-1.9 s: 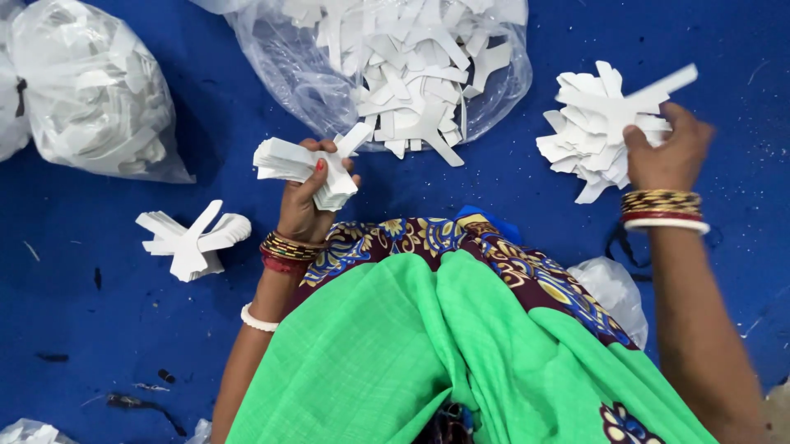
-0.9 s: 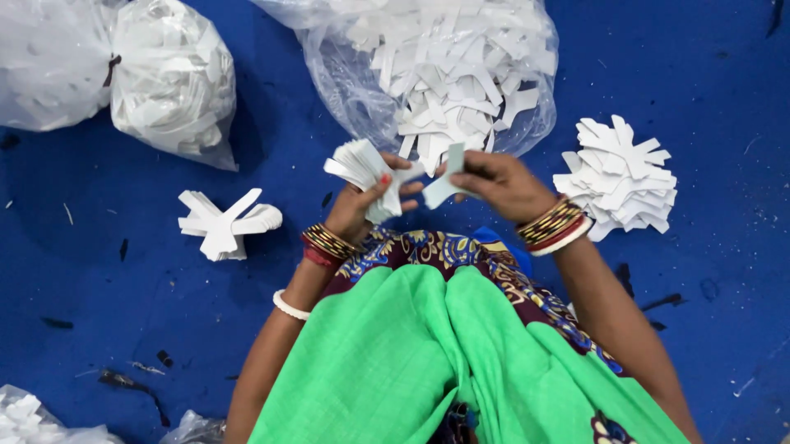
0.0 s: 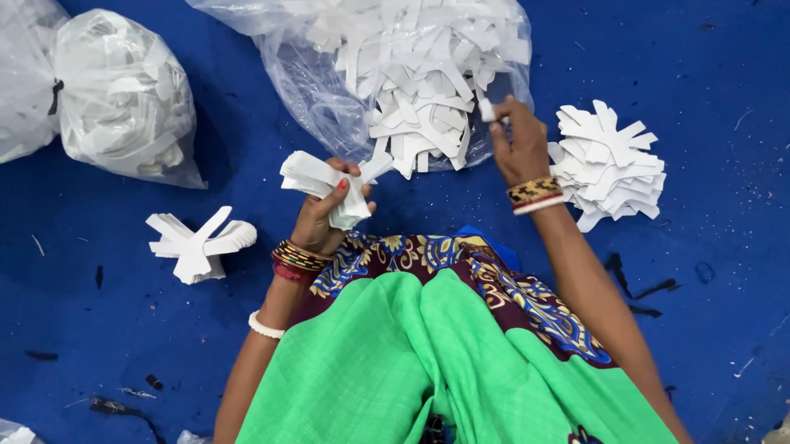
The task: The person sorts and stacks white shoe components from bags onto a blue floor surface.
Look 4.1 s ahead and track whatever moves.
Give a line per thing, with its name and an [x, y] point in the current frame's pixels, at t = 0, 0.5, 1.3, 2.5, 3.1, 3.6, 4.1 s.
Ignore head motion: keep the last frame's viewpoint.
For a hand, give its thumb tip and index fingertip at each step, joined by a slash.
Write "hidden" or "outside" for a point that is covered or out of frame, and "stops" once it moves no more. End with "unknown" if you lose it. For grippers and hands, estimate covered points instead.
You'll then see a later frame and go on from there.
stack of white Y-shaped shoe pieces: [333, 187] [333, 187] [317, 187] [325, 184] stops
white Y-shaped shoe piece: [485, 101] [596, 136] [606, 146] [606, 146] [606, 146] hidden hidden
white Y-shaped shoe piece: hidden hidden [419, 123] [440, 138] [661, 157] [602, 151] [602, 151]
white Y-shaped shoe piece: hidden hidden hidden hidden [452, 143] [444, 140] [431, 141]
right hand: [493, 130]/[496, 118] [619, 146]/[641, 141] [419, 140]/[429, 112] [471, 158]/[464, 134] [685, 112]/[685, 101] [459, 147]/[460, 136] [441, 145]/[452, 138]

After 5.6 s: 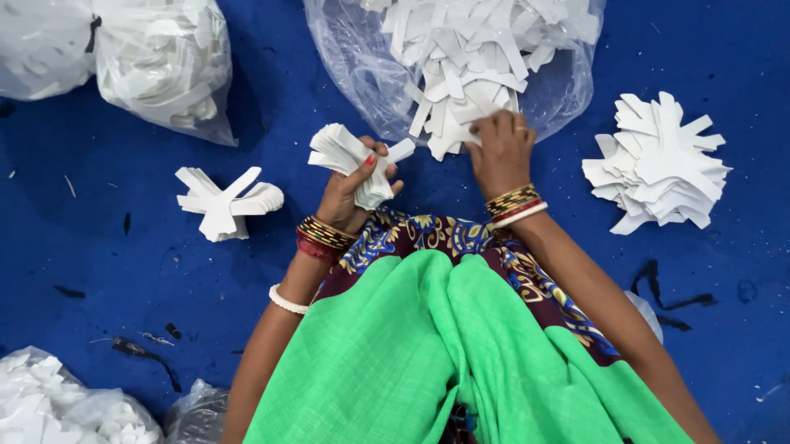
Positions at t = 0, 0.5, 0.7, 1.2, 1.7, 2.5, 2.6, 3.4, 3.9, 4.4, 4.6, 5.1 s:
white Y-shaped shoe piece: [476, 117] [428, 173] [395, 177] [382, 180] hidden hidden hidden hidden hidden hidden hidden hidden
white Y-shaped shoe piece: hidden hidden hidden hidden hidden [492, 107] [491, 107] [412, 146] [528, 125] [663, 139] stops
white Y-shaped shoe piece: hidden hidden hidden hidden hidden hidden hidden hidden hidden [489, 108] [490, 107] [429, 169]
left hand: [370, 158]/[370, 142] [384, 163]/[392, 142] [381, 169]/[390, 139] [365, 160]/[378, 146] [363, 164]/[365, 150] [363, 157]/[366, 144] [363, 156]/[367, 143] [368, 157]/[379, 134] [368, 159]/[381, 135] [369, 156]/[377, 137] [369, 160]/[375, 141] [385, 167]/[398, 141]
right hand: [468, 143]/[473, 125] [472, 157]/[474, 146] [431, 161]/[437, 155] [418, 129]/[420, 96] [422, 132]/[422, 109] [516, 119]/[529, 94] [520, 119]/[535, 89] [478, 137]/[481, 121] [590, 127]/[601, 113] [579, 129]/[591, 120] [494, 120]/[511, 93] [455, 174]/[444, 165]

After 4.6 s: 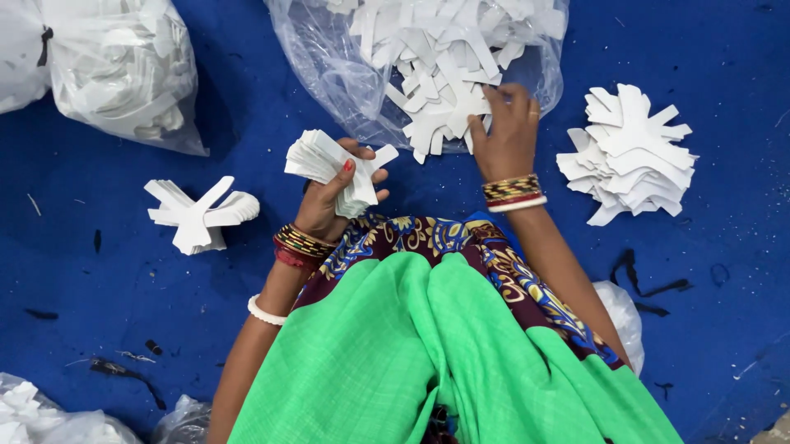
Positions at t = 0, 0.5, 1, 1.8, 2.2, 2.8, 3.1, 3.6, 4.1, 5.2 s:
stack of white Y-shaped shoe pieces: [337, 168] [352, 171] [337, 170] [356, 167] [326, 162] [325, 164] [327, 163] [332, 168] [357, 166] [337, 169]
white Y-shaped shoe piece: [468, 106] [409, 170] hidden hidden hidden hidden hidden hidden hidden hidden
white Y-shaped shoe piece: hidden hidden [428, 116] [410, 143] [578, 111] [621, 124] stops
white Y-shaped shoe piece: hidden hidden hidden hidden hidden [448, 79] [472, 137] [475, 83] [433, 157] [357, 171]
left hand: [349, 164]/[354, 144] [365, 170]/[377, 144] [349, 171]/[356, 148] [377, 166]/[386, 145] [342, 161]/[345, 137] [339, 162]/[341, 138] [343, 162]/[344, 138] [347, 163]/[350, 140] [374, 170]/[385, 144] [350, 171]/[356, 146]
right hand: [472, 119]/[487, 91] [434, 175]/[424, 166] [409, 134]/[425, 102] [430, 150]/[428, 133] [590, 125]/[596, 110] [444, 111]/[444, 81] [496, 130]/[496, 118] [512, 61]/[507, 46] [419, 140]/[411, 127] [489, 89]/[499, 80]

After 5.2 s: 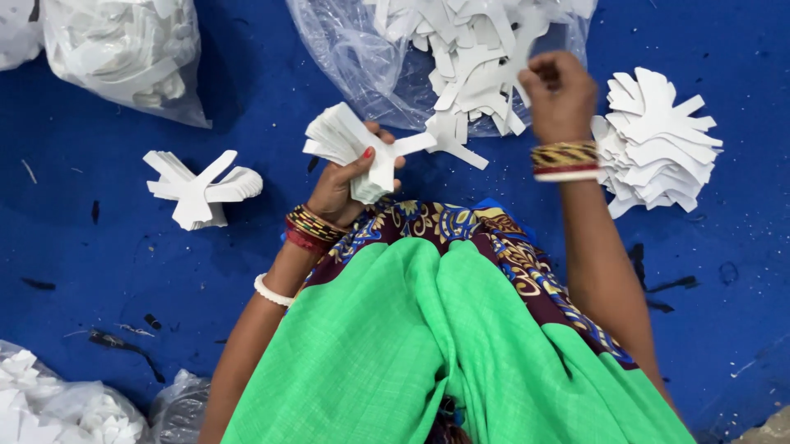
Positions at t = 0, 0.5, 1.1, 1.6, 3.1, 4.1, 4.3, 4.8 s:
stack of white Y-shaped shoe pieces: [358, 149] [338, 136] [342, 139] [351, 144] [377, 153] [358, 149] [374, 153] [352, 150]
white Y-shaped shoe piece: [448, 138] [448, 138] [590, 144] [695, 131] [671, 111] [671, 111] hidden hidden
white Y-shaped shoe piece: hidden hidden hidden [502, 96] [460, 145] hidden hidden hidden
white Y-shaped shoe piece: hidden hidden hidden hidden hidden [492, 127] [435, 147] [373, 156]
left hand: [371, 152]/[379, 126] [353, 134]/[350, 108] [358, 143]/[356, 115] [368, 147]/[365, 123] [396, 163]/[405, 140] [376, 152]/[379, 127] [398, 161]/[407, 141] [367, 147]/[371, 129]
right hand: [522, 74]/[533, 65] [504, 145]/[527, 128] [602, 121]/[598, 114] [668, 114]/[676, 107] [488, 160]/[481, 144] [494, 152]/[503, 151] [446, 170]/[451, 167] [484, 112]/[471, 92]

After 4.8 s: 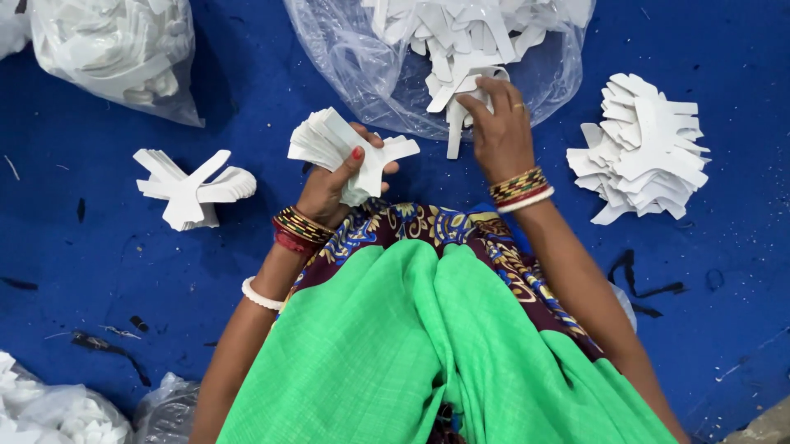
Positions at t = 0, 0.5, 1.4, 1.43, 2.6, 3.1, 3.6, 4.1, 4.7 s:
white Y-shaped shoe piece: [469, 94] [485, 78] [697, 144] [693, 142] hidden hidden hidden hidden hidden
white Y-shaped shoe piece: hidden hidden [490, 96] [490, 96] [596, 119] [658, 117] [689, 127] [689, 127] hidden
white Y-shaped shoe piece: hidden hidden hidden hidden hidden hidden [529, 81] [581, 114] [677, 148]
left hand: [361, 149]/[365, 130] [358, 150]/[362, 131] [356, 145]/[358, 127] [356, 145]/[358, 127] [364, 146]/[367, 129] [364, 147]/[366, 129] [361, 148]/[364, 129] [378, 152]/[380, 134] [372, 151]/[374, 133]
right hand: [479, 116]/[467, 95] [499, 99]/[499, 91] [683, 163]/[703, 163] [665, 156]/[679, 154] [610, 114]/[621, 105] [643, 116]/[654, 104] [537, 77]/[538, 70] [581, 136]/[574, 121] [675, 176]/[680, 144]

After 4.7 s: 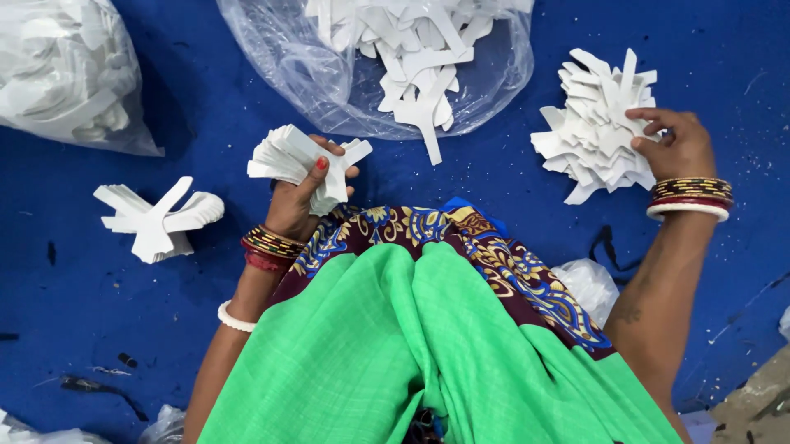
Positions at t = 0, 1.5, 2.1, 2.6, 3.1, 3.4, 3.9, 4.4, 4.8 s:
stack of white Y-shaped shoe pieces: [307, 164] [313, 166] [293, 159] [299, 160] [329, 171] [323, 178] [310, 175] [307, 173] [304, 171]
white Y-shaped shoe piece: [623, 120] [601, 114] stops
white Y-shaped shoe piece: [421, 113] [347, 165] [324, 158] hidden hidden hidden hidden hidden hidden
white Y-shaped shoe piece: hidden hidden [413, 90] [415, 103] [398, 171] [349, 185] [334, 176] hidden hidden
white Y-shaped shoe piece: hidden hidden hidden hidden hidden [399, 110] [409, 113] [420, 113] [429, 107]
left hand: [323, 159]/[325, 142] [331, 166]/[332, 135] [308, 156]/[311, 130] [311, 158]/[313, 130] [350, 173]/[362, 147] [337, 179]/[355, 156] [330, 187]/[327, 157] [321, 171]/[329, 153] [321, 168]/[327, 151]
right hand: [631, 146]/[631, 114] [373, 176]/[361, 169] [417, 142]/[431, 138] [432, 116]/[441, 100] [405, 148]/[396, 137] [345, 172]/[348, 155] [416, 143]/[434, 126] [439, 131]/[447, 124] [454, 123]/[459, 117]

